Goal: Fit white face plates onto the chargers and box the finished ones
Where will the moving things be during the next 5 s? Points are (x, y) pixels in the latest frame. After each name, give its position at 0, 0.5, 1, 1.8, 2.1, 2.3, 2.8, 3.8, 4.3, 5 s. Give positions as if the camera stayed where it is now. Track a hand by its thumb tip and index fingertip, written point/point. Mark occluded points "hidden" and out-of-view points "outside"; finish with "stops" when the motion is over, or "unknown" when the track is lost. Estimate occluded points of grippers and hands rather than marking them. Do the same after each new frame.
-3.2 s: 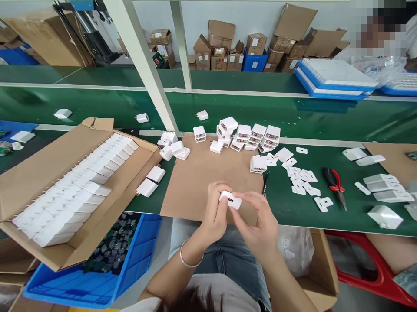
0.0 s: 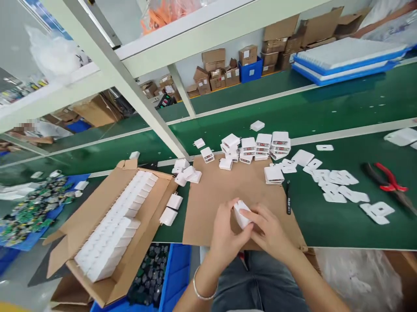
white charger: (242, 214) (136, 217) (140, 216) (146, 215) stops
white charger: (175, 202) (175, 202) (175, 202) (175, 202) (175, 202) (175, 202) (178, 202) (183, 201) (187, 168) (197, 167)
white charger: (168, 217) (168, 217) (168, 217) (168, 217) (168, 217) (176, 223) (190, 209) (190, 203) (202, 177) (209, 176)
white charger: (199, 143) (199, 143) (199, 143) (199, 143) (199, 143) (199, 143) (199, 143) (199, 143) (199, 143) (312, 123)
left hand: (250, 228)/(238, 203) (142, 217)/(138, 208) (150, 219)/(145, 218) (163, 231)/(162, 234) (164, 231)/(165, 232) (180, 221)/(177, 213) (194, 212)/(194, 199) (190, 205)/(189, 193) (202, 183)/(206, 174) (228, 204)/(229, 191)
right hand: (248, 225)/(238, 213) (250, 217)/(249, 203) (250, 219)/(248, 210) (248, 220)/(248, 214) (247, 221)/(247, 216) (248, 220)/(247, 215) (247, 218)/(246, 214) (245, 216)/(240, 214) (281, 117)/(280, 113) (299, 140)/(305, 130)

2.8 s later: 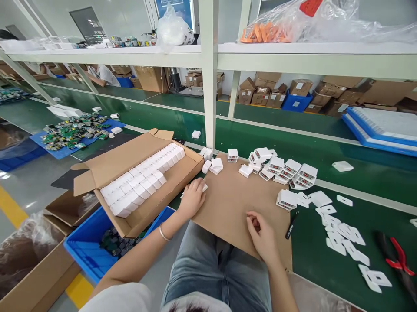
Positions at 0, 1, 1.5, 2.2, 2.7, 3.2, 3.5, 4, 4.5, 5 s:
white charger: (196, 180) (201, 178) (215, 154) (224, 158) stops
white charger: (204, 187) (206, 183) (224, 167) (231, 169) stops
white charger: (231, 142) (231, 142) (231, 142) (351, 165) (236, 207) (250, 218) (248, 231) (246, 234) (251, 226) (250, 219)
white face plate: hidden hidden hidden hidden hidden (349, 232) (313, 225) (283, 227) (259, 217) (254, 220)
left hand: (203, 192)/(207, 182) (203, 185)/(205, 175) (219, 173)/(226, 168) (237, 199)/(242, 189) (249, 210)/(249, 198) (258, 220)/(268, 209) (263, 232)/(275, 219) (265, 237)/(273, 218) (259, 218)/(268, 215) (257, 219)/(253, 212)
right hand: (249, 218)/(247, 216) (249, 215)/(244, 212) (318, 150)/(318, 147) (327, 176)/(337, 170) (335, 217)/(342, 206) (334, 223)/(332, 221) (315, 231)/(311, 216) (281, 233)/(281, 211) (265, 223)/(264, 205) (258, 218)/(258, 214)

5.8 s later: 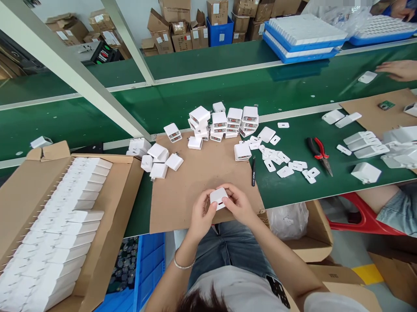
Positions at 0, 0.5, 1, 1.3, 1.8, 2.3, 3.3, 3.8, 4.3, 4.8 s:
white charger: (218, 198) (220, 199) (219, 197) (220, 196) (219, 198) (219, 197) (202, 166) stops
white charger: (242, 151) (242, 151) (242, 151) (242, 151) (242, 151) (242, 151) (242, 151) (241, 149) (226, 184) (224, 194)
white face plate: hidden hidden hidden hidden hidden hidden hidden (284, 159) (272, 169) (256, 183)
left hand: (217, 201)/(218, 194) (220, 204)/(220, 194) (220, 203)/(220, 193) (218, 200)/(219, 191) (216, 200)/(218, 194) (220, 204)/(219, 193) (212, 170)/(208, 153) (238, 158)/(246, 145) (229, 189)/(235, 168) (228, 200)/(235, 177)
right hand: (221, 198)/(218, 192) (223, 199)/(220, 194) (220, 201)/(219, 193) (220, 201)/(219, 190) (222, 199)/(219, 192) (221, 202)/(219, 190) (282, 160)/(285, 153) (278, 159)/(278, 156) (227, 190)/(227, 185) (237, 192)/(234, 186)

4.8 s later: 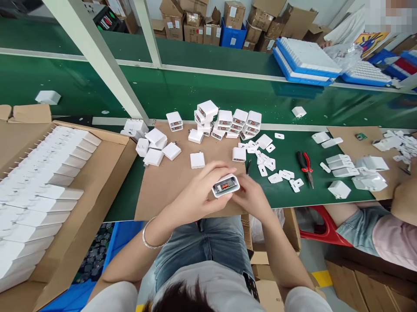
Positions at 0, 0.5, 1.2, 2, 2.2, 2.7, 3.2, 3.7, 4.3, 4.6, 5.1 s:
white charger: (225, 186) (229, 199) (227, 196) (227, 181) (223, 177) (222, 176) (227, 186) (226, 202) (219, 199) (220, 196) (221, 194)
white face plate: (253, 183) (231, 199) (227, 197) (228, 185) (221, 182) (218, 181) (226, 190) (226, 210) (220, 206) (220, 202) (221, 200)
white charger: hidden (150, 108) (150, 108) (150, 108) (187, 107) (178, 95) (193, 173) (192, 177) stops
left hand: (226, 194)/(237, 173) (232, 207)/(238, 198) (228, 200)/(237, 190) (204, 142)/(205, 133) (183, 104)/(177, 94) (180, 101)/(175, 93) (206, 197)/(199, 175) (221, 212)/(226, 201) (217, 209)/(221, 197) (217, 203)/(221, 194) (216, 198)/(220, 191)
right hand: (231, 190)/(229, 183) (235, 205)/(225, 191) (232, 200)/(230, 176) (230, 180)/(228, 176) (223, 181)/(226, 174) (221, 181)/(225, 173) (229, 186)/(227, 180) (230, 206)/(224, 192) (223, 199)/(220, 191) (223, 194)/(220, 190) (217, 198)/(220, 187)

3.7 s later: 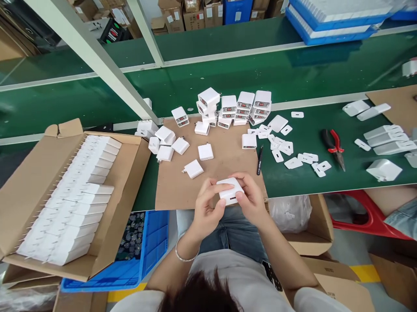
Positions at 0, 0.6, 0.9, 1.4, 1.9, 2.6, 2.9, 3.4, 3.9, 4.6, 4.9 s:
white charger: (230, 190) (223, 187) (223, 183) (226, 180) (217, 156) (203, 147) stops
white face plate: (232, 198) (226, 194) (227, 190) (228, 188) hidden hidden hidden hidden hidden hidden hidden
white charger: (193, 169) (193, 169) (193, 169) (193, 169) (193, 169) (196, 168) (209, 179) (203, 186) (202, 186) (209, 186) (212, 188)
white face plate: hidden hidden hidden hidden hidden (252, 165) (234, 181) (225, 188) (209, 187) (215, 187) (216, 191)
left hand: (225, 200)/(231, 189) (223, 196)/(227, 185) (222, 191)/(227, 182) (222, 187)/(227, 179) (219, 167)/(218, 157) (202, 174)/(194, 163) (213, 190)/(205, 169) (217, 196)/(203, 179) (206, 196)/(210, 176) (206, 187)/(215, 182) (207, 190)/(216, 184)
right hand: (235, 193)/(230, 180) (229, 187)/(226, 179) (229, 182)/(227, 178) (223, 186)/(227, 176) (248, 169)/(253, 156) (255, 171)/(255, 165) (235, 187)/(233, 177) (224, 194)/(225, 185) (212, 193)/(210, 184) (216, 188)/(213, 182) (230, 182)/(215, 184)

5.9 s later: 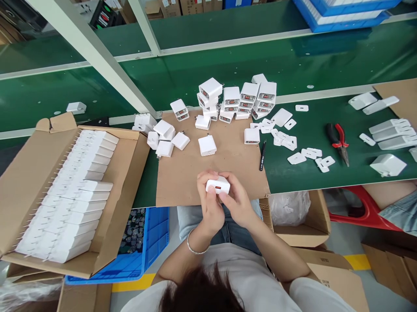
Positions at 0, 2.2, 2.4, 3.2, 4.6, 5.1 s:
white charger: (218, 185) hidden (206, 180) (209, 181) (210, 187) (211, 190)
white face plate: hidden hidden hidden (275, 139) (217, 188) (216, 190)

